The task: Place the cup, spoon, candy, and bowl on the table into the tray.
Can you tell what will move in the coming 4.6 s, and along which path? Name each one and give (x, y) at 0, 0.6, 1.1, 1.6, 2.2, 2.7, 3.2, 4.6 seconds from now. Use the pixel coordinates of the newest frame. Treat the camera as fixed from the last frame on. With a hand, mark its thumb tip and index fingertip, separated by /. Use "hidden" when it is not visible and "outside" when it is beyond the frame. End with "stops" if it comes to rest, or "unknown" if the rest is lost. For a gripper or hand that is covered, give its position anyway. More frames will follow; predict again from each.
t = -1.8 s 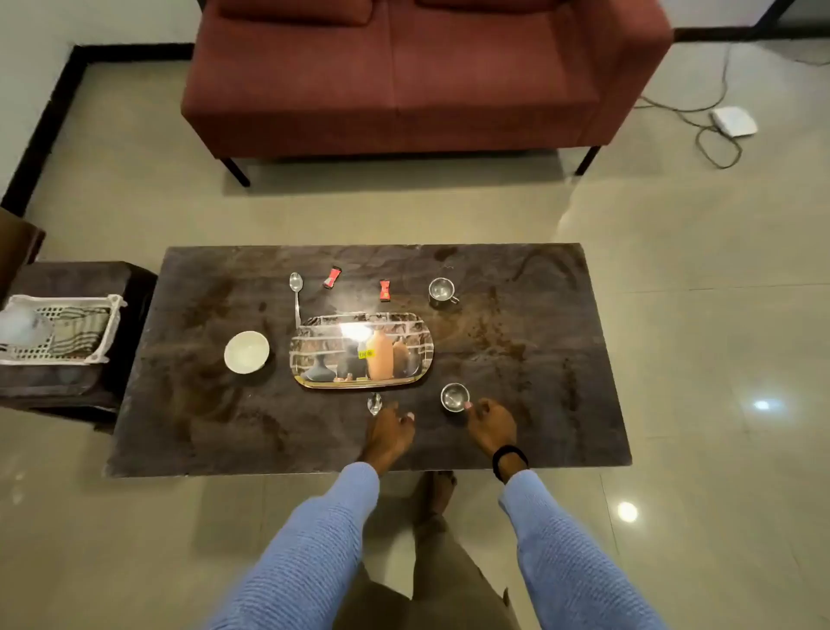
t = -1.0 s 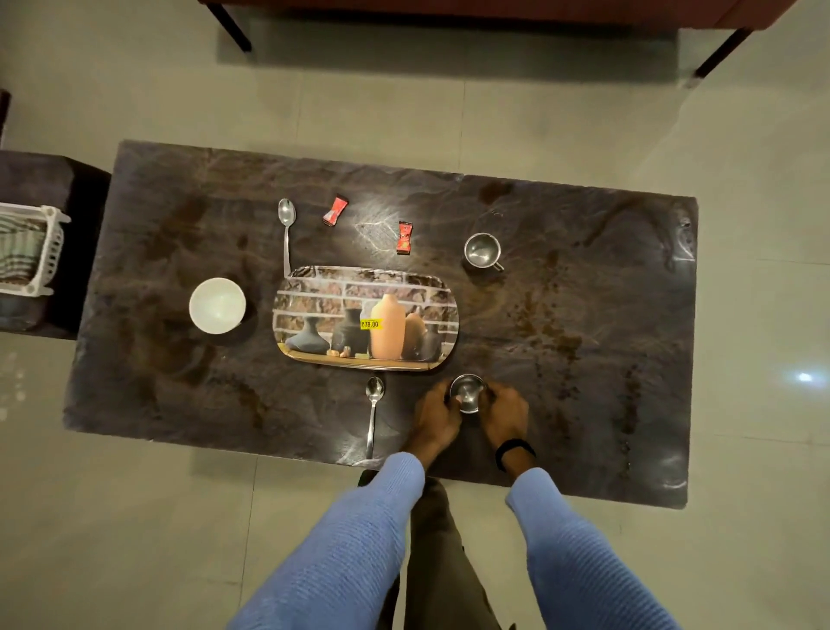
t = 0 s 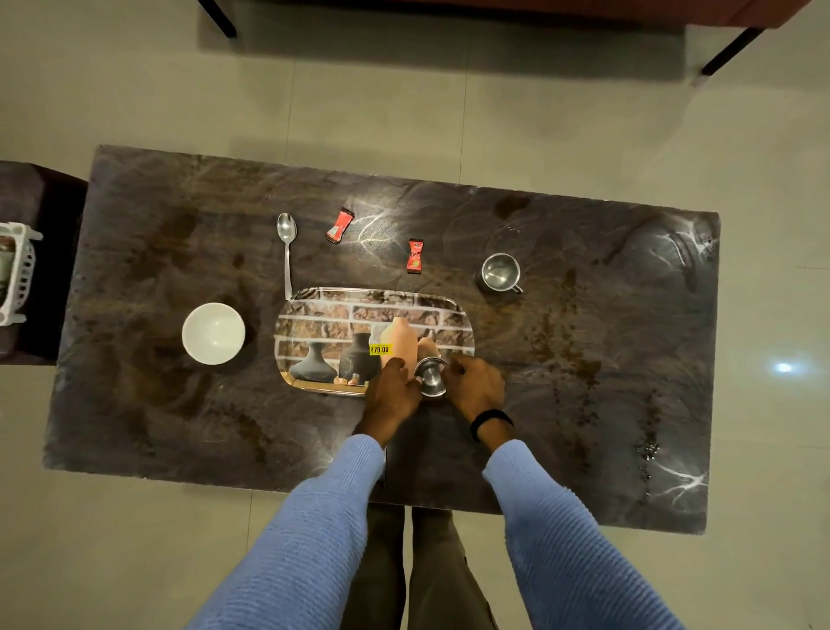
small steel cup: (501, 271) (499, 274) (443, 309) (435, 331) stops
steel spoon: (385, 445) (385, 445) (385, 445) (385, 445) (385, 445) (384, 440) (382, 421) (393, 342)
left hand: (415, 378)/(405, 363) (481, 291)/(492, 258) (421, 327)/(430, 292) (416, 349)/(422, 317) (379, 369)/(387, 360) (374, 421)/(372, 421) (372, 396)/(372, 401) (353, 298)/(359, 296)
right hand: (447, 363)/(448, 366) (512, 297)/(514, 295) (471, 320)/(463, 313) (463, 337)/(455, 328) (481, 381)/(478, 381) (379, 452)/(387, 455) (382, 433)/(387, 435) (373, 379)/(381, 366)

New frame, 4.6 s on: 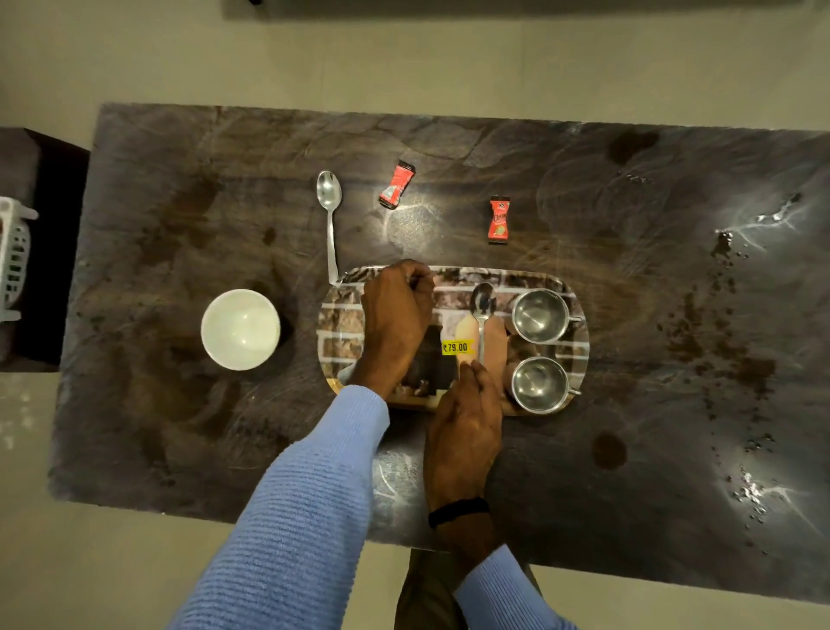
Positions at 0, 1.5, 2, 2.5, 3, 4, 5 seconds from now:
steel spoon: (331, 225) (432, 331) (437, 330) (421, 344) stops
red wrapped candy: (499, 220) (499, 220) (499, 220) (499, 220) (498, 224) (405, 298) (410, 298)
left hand: (423, 276)/(429, 272) (429, 289)/(432, 284) (430, 288)/(434, 281) (457, 235)/(452, 215) (489, 221)/(491, 215) (394, 309)/(396, 296) (375, 269)/(377, 257)
right hand: (456, 387)/(464, 368) (425, 359)/(430, 367) (430, 357)/(438, 361) (512, 230)/(508, 218) (503, 196)/(501, 198) (409, 267)/(412, 268) (419, 231)/(421, 240)

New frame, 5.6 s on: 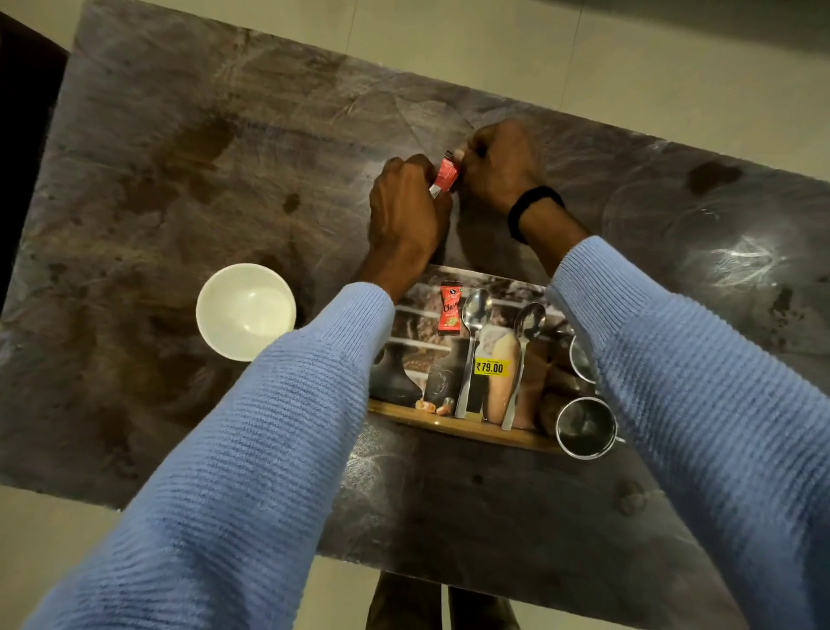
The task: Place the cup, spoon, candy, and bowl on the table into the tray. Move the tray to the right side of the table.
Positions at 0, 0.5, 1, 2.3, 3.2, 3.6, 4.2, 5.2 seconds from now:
small steel cup: (586, 427) (586, 427) (586, 427) (586, 427) (586, 427) (593, 438) outside outside
small steel cup: (580, 359) (580, 359) (580, 359) (580, 359) (580, 359) (612, 365) outside outside
steel spoon: (520, 362) (520, 362) (520, 362) (520, 362) (520, 362) (525, 371) (709, 539) (829, 596)
steel spoon: (469, 351) (469, 351) (469, 351) (469, 351) (469, 351) (493, 370) (691, 544) (787, 585)
red wrapped candy: (450, 308) (450, 308) (450, 308) (450, 308) (450, 308) (455, 317) (637, 472) (779, 543)
red wrapped candy: (445, 177) (430, 358) (439, 379) hidden (442, 382) (448, 391) (632, 555) (784, 623)
white bowl: (245, 310) (245, 310) (245, 310) (391, 341) (384, 338) (384, 347) (571, 511) (738, 597)
printed serving tray: (482, 360) (482, 360) (482, 360) (482, 360) (482, 360) (481, 367) (649, 525) (764, 573)
left hand: (444, 189)/(431, 179) (444, 355)/(424, 350) (451, 384)/(431, 376) (340, 332)/(354, 325) (339, 282)/(361, 301) (352, 297)/(355, 302) (544, 462)/(538, 451) (685, 543)/(670, 526)
right hand: (464, 153)/(465, 173) (443, 321)/(442, 332) (461, 354)/(455, 348) (437, 343)/(428, 328) (658, 377)/(651, 397) (631, 396)/(623, 388) outside outside

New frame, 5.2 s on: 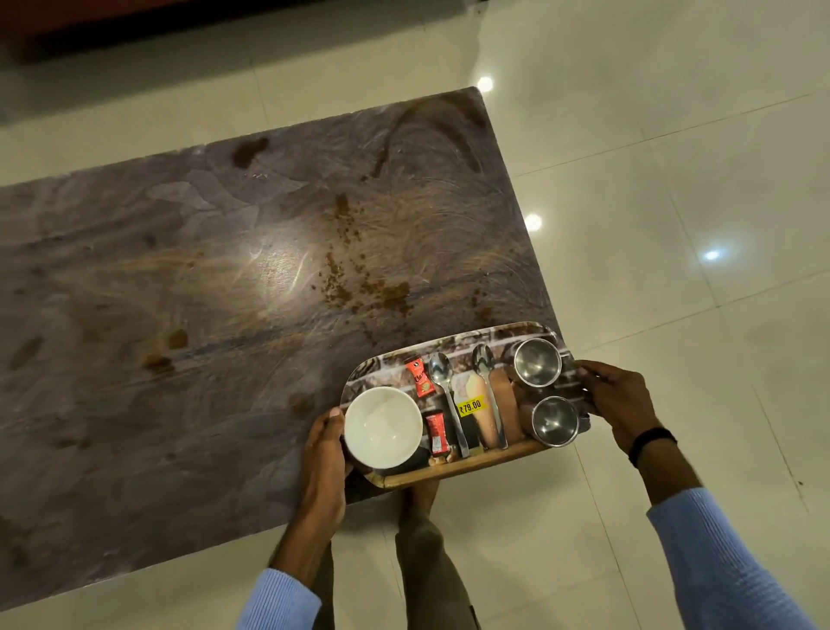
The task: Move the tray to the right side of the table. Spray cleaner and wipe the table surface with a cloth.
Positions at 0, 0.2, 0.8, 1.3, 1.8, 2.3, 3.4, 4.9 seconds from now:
left hand: (336, 413)/(343, 407) (315, 409)/(324, 410) (129, 426)/(154, 431) outside outside outside outside outside
right hand: (579, 375)/(569, 370) (597, 367)/(587, 363) (298, 359)/(304, 356) outside outside outside outside outside

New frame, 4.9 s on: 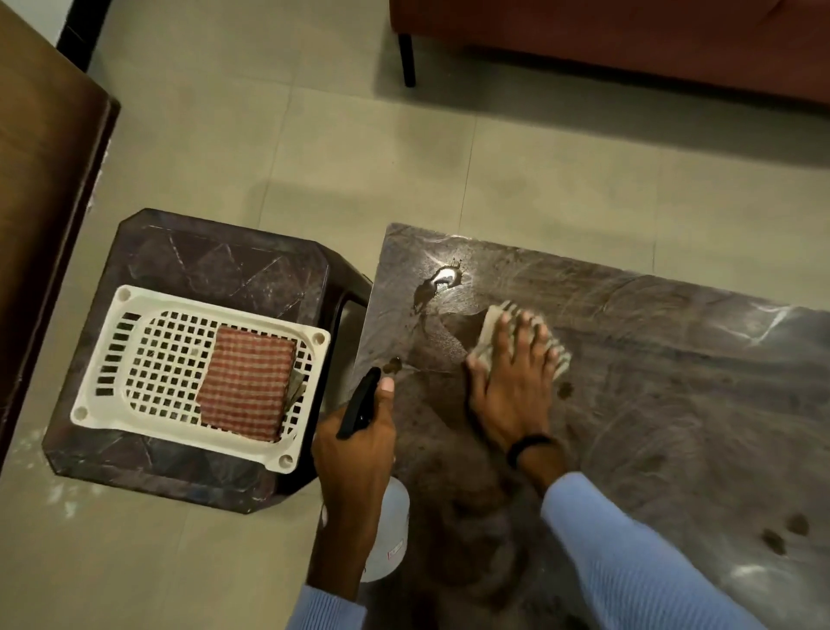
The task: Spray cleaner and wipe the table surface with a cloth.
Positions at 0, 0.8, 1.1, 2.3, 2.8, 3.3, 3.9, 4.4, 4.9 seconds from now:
spray bottle with black trigger: (376, 487) (359, 494) (357, 510) outside outside outside outside outside outside
beige striped cloth: (519, 342) (406, 266) (468, 282) (370, 424) (355, 460) (339, 531) outside outside (476, 618)
left hand: (390, 377)/(392, 417) (371, 389)/(369, 417) (367, 406)/(370, 438) (327, 529)/(341, 562) (286, 601)/(299, 628) outside outside outside outside
right hand: (479, 358)/(508, 320) (365, 296)/(374, 254) (430, 301)/(442, 263) (341, 478)/(334, 428) (320, 516)/(316, 464) (302, 595)/(298, 537) outside outside outside/(440, 612)

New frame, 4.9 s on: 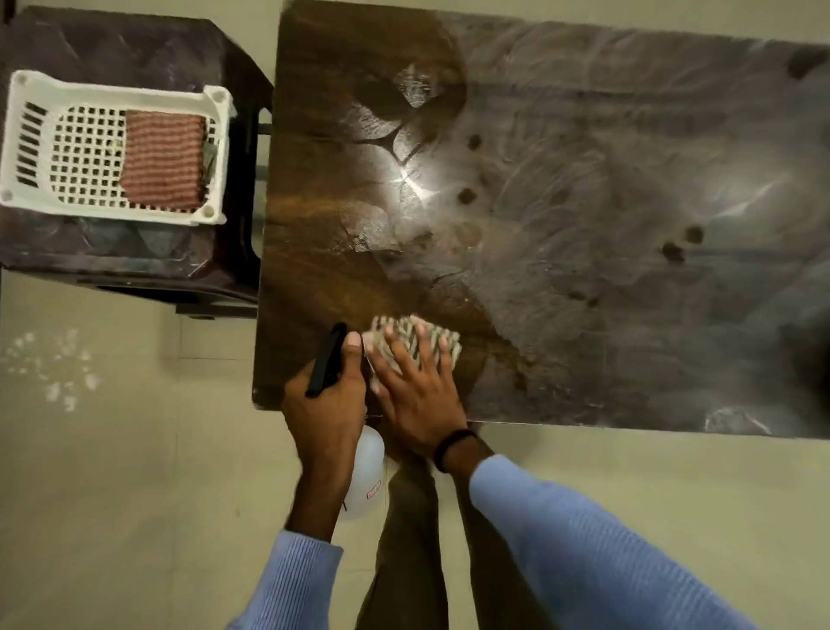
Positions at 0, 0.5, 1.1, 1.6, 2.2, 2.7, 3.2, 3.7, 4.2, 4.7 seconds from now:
spray bottle with black trigger: (353, 438) (434, 398) (429, 363) (413, 297) (380, 192) (381, 164) (401, 170) (465, 208) (519, 287) (535, 298)
beige striped cloth: (412, 346) (521, 308) (444, 246) (423, 195) (484, 137) (473, 90) (527, 99) (547, 108) (621, 75) (573, 228)
left hand: (351, 334)/(356, 360) (444, 288)/(439, 326) (427, 264)/(429, 295) (414, 205)/(414, 235) (393, 111)/(393, 146) (394, 84)/(396, 127) (423, 89)/(419, 137) (489, 130)/(482, 172) (550, 216)/(544, 242) (544, 206)/(535, 248)
right hand: (380, 381)/(378, 341) (485, 331)/(494, 292) (411, 280)/(409, 241) (392, 230)/(386, 191) (450, 168)/(447, 132) (438, 120)/(437, 85) (490, 125)/(496, 91) (512, 134)/(515, 101) (580, 86)/(586, 65) (551, 263)/(537, 232)

